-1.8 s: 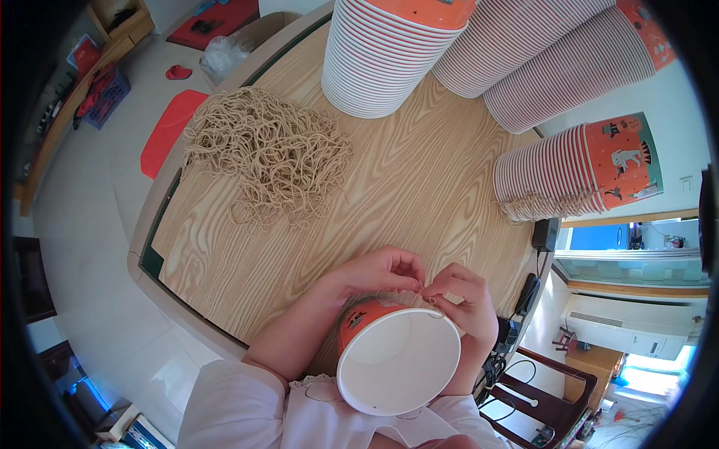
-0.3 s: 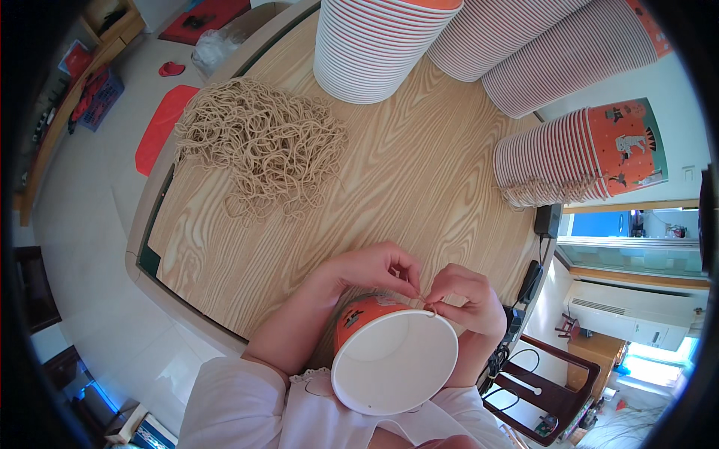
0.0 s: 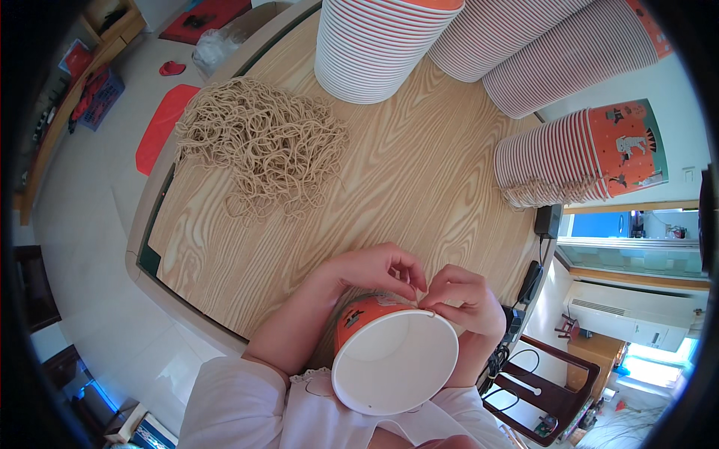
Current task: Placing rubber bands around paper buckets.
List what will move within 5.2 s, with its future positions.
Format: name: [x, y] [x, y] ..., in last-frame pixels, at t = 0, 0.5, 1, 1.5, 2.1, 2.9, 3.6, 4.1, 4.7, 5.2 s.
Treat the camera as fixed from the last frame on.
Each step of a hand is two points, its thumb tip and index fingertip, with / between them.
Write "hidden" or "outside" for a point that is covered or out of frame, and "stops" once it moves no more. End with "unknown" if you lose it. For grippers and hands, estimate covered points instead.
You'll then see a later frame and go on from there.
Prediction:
orange printed paper bucket: [393, 356] [392, 357] [390, 359] [391, 360] [393, 359] [391, 360] [414, 383] [361, 436] stops
tan string piece: [421, 301] [421, 304] [420, 305] [421, 304] [421, 308] [423, 304] [415, 285] [403, 420] outside [382, 431]
left hand: [413, 297]/[418, 294] [412, 295]/[415, 293] [411, 295]/[413, 292] [413, 296]/[420, 291] [410, 302]/[417, 300] [412, 301]/[421, 295] [348, 273]/[369, 262] [391, 419]/[421, 401] [395, 440]/[408, 438] [389, 416]/[397, 413]
right hand: [430, 311]/[424, 305] [432, 318]/[427, 310] [429, 318]/[424, 311] [429, 319]/[423, 312] [426, 314]/[419, 305] [437, 318]/[431, 300] [461, 320]/[468, 295] [424, 381]/[449, 361] [405, 447]/outside [394, 432]/[407, 439]

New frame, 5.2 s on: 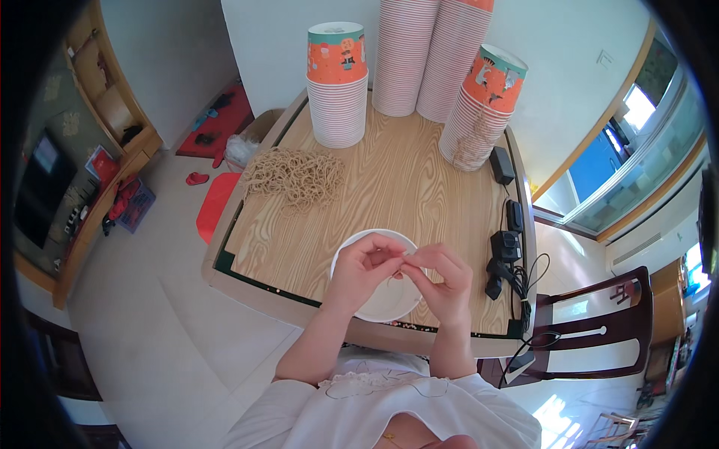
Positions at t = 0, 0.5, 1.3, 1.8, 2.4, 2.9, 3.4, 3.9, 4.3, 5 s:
orange printed paper bucket: [377, 276] [377, 276] [380, 274] [388, 252] stops
tan string piece: [397, 273] [391, 283] [434, 274] [422, 278] [391, 275] [382, 253] [365, 270] stops
left hand: [399, 262]/[399, 250] [396, 270]/[396, 255] [345, 266]/[336, 253] [391, 231]/[393, 224] [408, 236]/[414, 236] [401, 233]/[397, 238] [396, 238]/[391, 238] [397, 234]/[391, 235] stops
right hand: [405, 271]/[410, 258] [405, 282]/[404, 265] [452, 279]/[462, 273] [452, 250]/[451, 256] [396, 258]/[404, 258] [441, 236]/[439, 233] [428, 239]/[427, 236] stops

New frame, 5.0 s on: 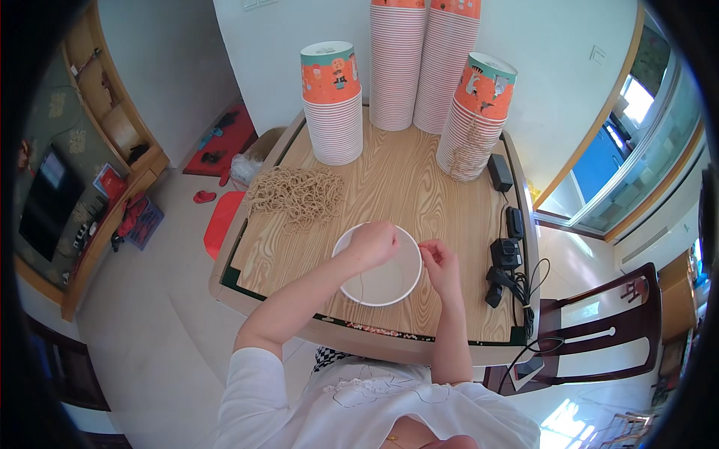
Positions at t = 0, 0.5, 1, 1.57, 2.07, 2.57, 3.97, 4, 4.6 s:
orange printed paper bucket: [377, 266] [376, 265] [374, 266] [370, 268] [392, 270] [391, 256] [399, 230] stops
tan string piece: [362, 281] [365, 280] [363, 283] [359, 284] [391, 284] [389, 277] [404, 274] stops
left hand: [392, 242]/[388, 244] [397, 244]/[393, 245] [399, 245]/[397, 241] [394, 242]/[391, 236] [393, 240]/[386, 238] [400, 237]/[394, 235] [411, 226]/[408, 224] stops

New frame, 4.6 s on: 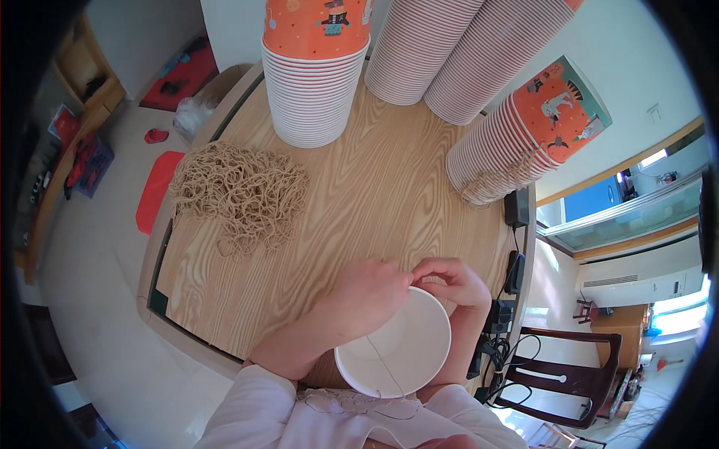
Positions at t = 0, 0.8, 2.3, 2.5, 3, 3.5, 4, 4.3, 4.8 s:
orange printed paper bucket: [394, 342] [400, 343] [427, 330] [422, 334] [415, 335] [415, 336] [413, 336] [409, 339] [416, 333]
tan string piece: [381, 359] [407, 359] [414, 375] [406, 384] [395, 384] [395, 383] [396, 381] [393, 385] [401, 378]
left hand: [397, 293]/[395, 286] [405, 293]/[394, 284] [415, 338]/[415, 337] [418, 343]/[419, 344] [418, 341]/[418, 339] stops
right hand: [421, 287]/[412, 280] [415, 286]/[406, 283] [458, 338]/[451, 318] [451, 346]/[449, 329] [440, 342]/[443, 332] [441, 332]/[443, 325] [442, 337]/[440, 327] [436, 338]/[439, 332] [441, 331]/[445, 324]

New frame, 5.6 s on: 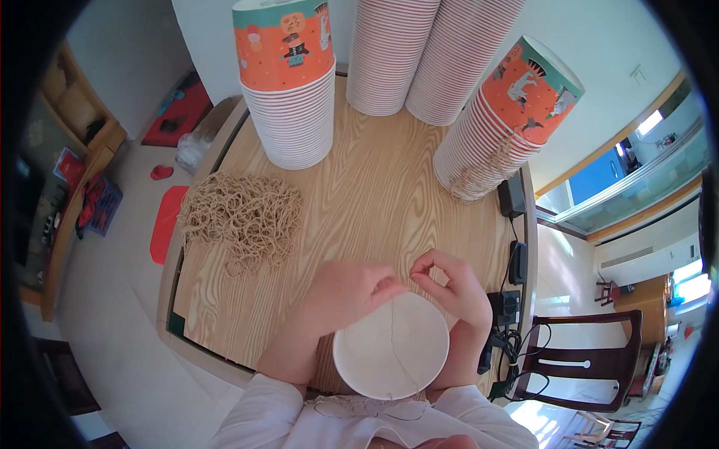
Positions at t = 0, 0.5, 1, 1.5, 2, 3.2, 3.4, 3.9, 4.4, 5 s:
left hand: [403, 293]/[388, 284] [395, 276]/[392, 271] [385, 255]/[386, 254] [394, 279]/[392, 280] [396, 267]/[397, 267] [390, 268]/[390, 268] [390, 265]/[391, 264] [391, 263]/[390, 261] [390, 265]/[388, 262] [378, 255]/[375, 251]
right hand: [417, 278]/[417, 274] [410, 269]/[410, 264] [388, 277]/[385, 275] [397, 258]/[398, 254] [401, 253]/[402, 251] [402, 258]/[401, 253] [399, 261]/[400, 256] [398, 262]/[402, 258] [399, 255]/[407, 262] [398, 264]/[401, 260]

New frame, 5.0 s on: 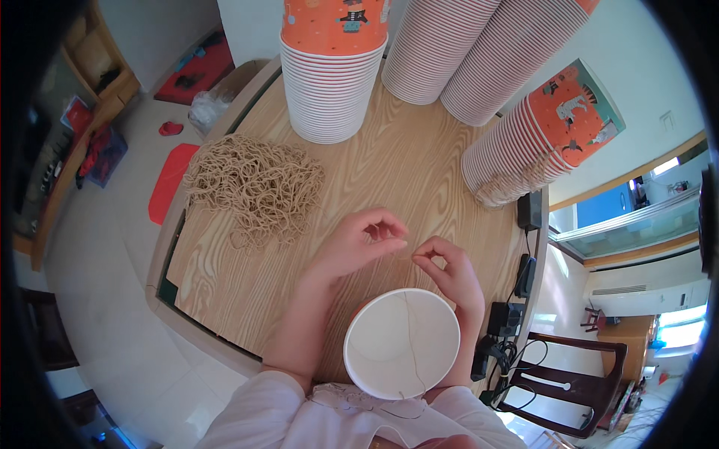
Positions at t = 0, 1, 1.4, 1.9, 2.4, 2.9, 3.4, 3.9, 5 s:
orange printed paper bucket: [401, 343] [396, 341] [396, 342] [393, 347] [393, 346] [388, 340] [383, 330] [389, 337] [389, 350]
tan string piece: [410, 330] [387, 317] [384, 356] [394, 321] [397, 321] [404, 327] [394, 321] [377, 321] [382, 333]
left hand: [403, 249]/[400, 244] [354, 378]/[355, 369] [393, 309]/[398, 292] [400, 302]/[399, 291] [391, 352]/[407, 311] [394, 350]/[407, 298] [410, 350]/[413, 311] [397, 270]/[397, 263] [402, 292]/[403, 288]
right hand: [418, 260]/[421, 257] [418, 274]/[417, 270] [416, 277]/[416, 272] [415, 274]/[416, 268] [415, 272]/[417, 269] [410, 274]/[411, 271] [412, 274]/[410, 272] [411, 270]/[409, 266] [416, 281]/[417, 274]

